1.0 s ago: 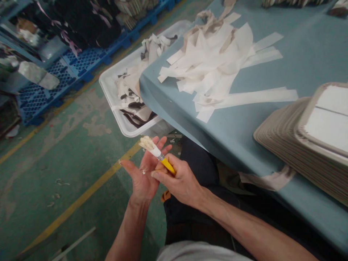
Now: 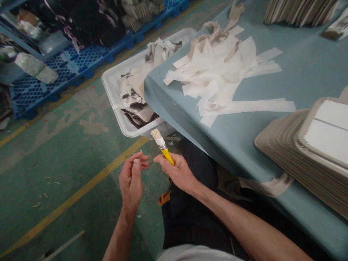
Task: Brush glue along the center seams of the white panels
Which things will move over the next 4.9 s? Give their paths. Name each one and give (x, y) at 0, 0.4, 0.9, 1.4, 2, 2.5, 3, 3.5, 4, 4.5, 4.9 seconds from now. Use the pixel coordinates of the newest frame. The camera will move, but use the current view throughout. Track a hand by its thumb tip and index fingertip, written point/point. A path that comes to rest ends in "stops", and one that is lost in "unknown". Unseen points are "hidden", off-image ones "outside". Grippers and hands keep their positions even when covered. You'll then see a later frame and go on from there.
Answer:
yellow-handled glue brush: (167, 155) (163, 155) (161, 152) (167, 152) (168, 153) (165, 148) (150, 161) (165, 147) (170, 155) (176, 164) (176, 154)
left hand: (137, 159)/(142, 155) (140, 161)/(144, 163) (155, 171)/(160, 169) (153, 172)/(158, 161) (144, 165)/(144, 181) (152, 155)/(158, 175) (144, 152)/(148, 161) (130, 151)/(138, 160) (145, 149)/(154, 146) (181, 163)/(187, 161) (172, 153)/(177, 151)
right hand: (155, 157)/(155, 165) (152, 161)/(160, 164) (145, 165)/(155, 165) (157, 159)/(159, 164) (157, 159)/(155, 160) (160, 149)/(152, 148) (142, 165)/(138, 169) (153, 150)/(150, 160) (163, 160)/(172, 180) (156, 179)/(166, 173) (193, 150)/(182, 152)

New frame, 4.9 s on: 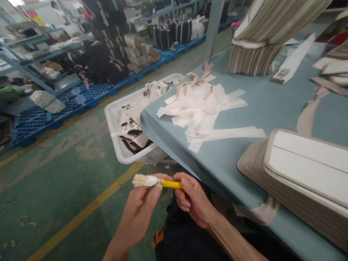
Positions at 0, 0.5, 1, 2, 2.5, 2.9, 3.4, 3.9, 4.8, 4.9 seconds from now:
yellow-handled glue brush: (165, 183) (183, 184) (183, 175) (189, 183) (187, 191) (186, 190) (176, 198) (178, 199) (181, 177) (181, 178)
left hand: (160, 183)/(166, 180) (176, 193)/(186, 180) (163, 180)/(165, 190) (179, 184)/(177, 191) (179, 184)/(173, 194) (165, 190)/(164, 191) (166, 190)/(168, 188) (165, 189)/(167, 197) (177, 184)/(174, 187) (180, 184)/(178, 186)
right hand: (179, 179)/(172, 181) (180, 168)/(182, 183) (186, 157)/(187, 180) (196, 181)/(186, 182) (184, 198)/(178, 190) (182, 197)/(176, 190) (169, 206)/(164, 196) (171, 208)/(166, 200) (186, 169)/(184, 175) (185, 169)/(184, 176)

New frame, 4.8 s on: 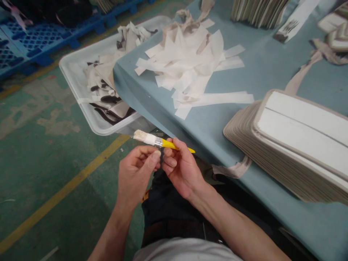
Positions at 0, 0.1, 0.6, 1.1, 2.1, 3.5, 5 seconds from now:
yellow-handled glue brush: (165, 144) (164, 144) (163, 144) (163, 143) (164, 149) (186, 149) (206, 152)
right hand: (170, 134)/(168, 142) (169, 134)/(168, 142) (170, 136)/(165, 144) (167, 141)/(167, 144) (164, 130)/(164, 144) (184, 137)/(188, 147) (216, 127)/(204, 146)

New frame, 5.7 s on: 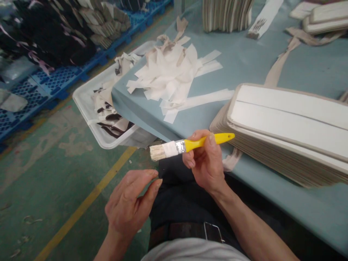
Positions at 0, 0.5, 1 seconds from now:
yellow-handled glue brush: (190, 145) (181, 149) (175, 153)
left hand: (155, 177)/(154, 175) (145, 178)/(139, 187) (123, 167)/(128, 192)
right hand: (209, 131)/(193, 142) (194, 141)/(181, 147) (182, 145)/(172, 151)

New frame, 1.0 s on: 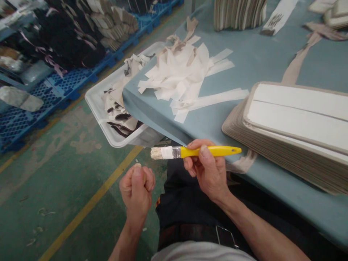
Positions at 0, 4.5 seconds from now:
yellow-handled glue brush: (193, 152) outside
stack of white panels with beige edging: (293, 130) (312, 130)
left hand: (139, 165)/(143, 189) outside/(330, 131)
right hand: (201, 144)/(188, 150) outside

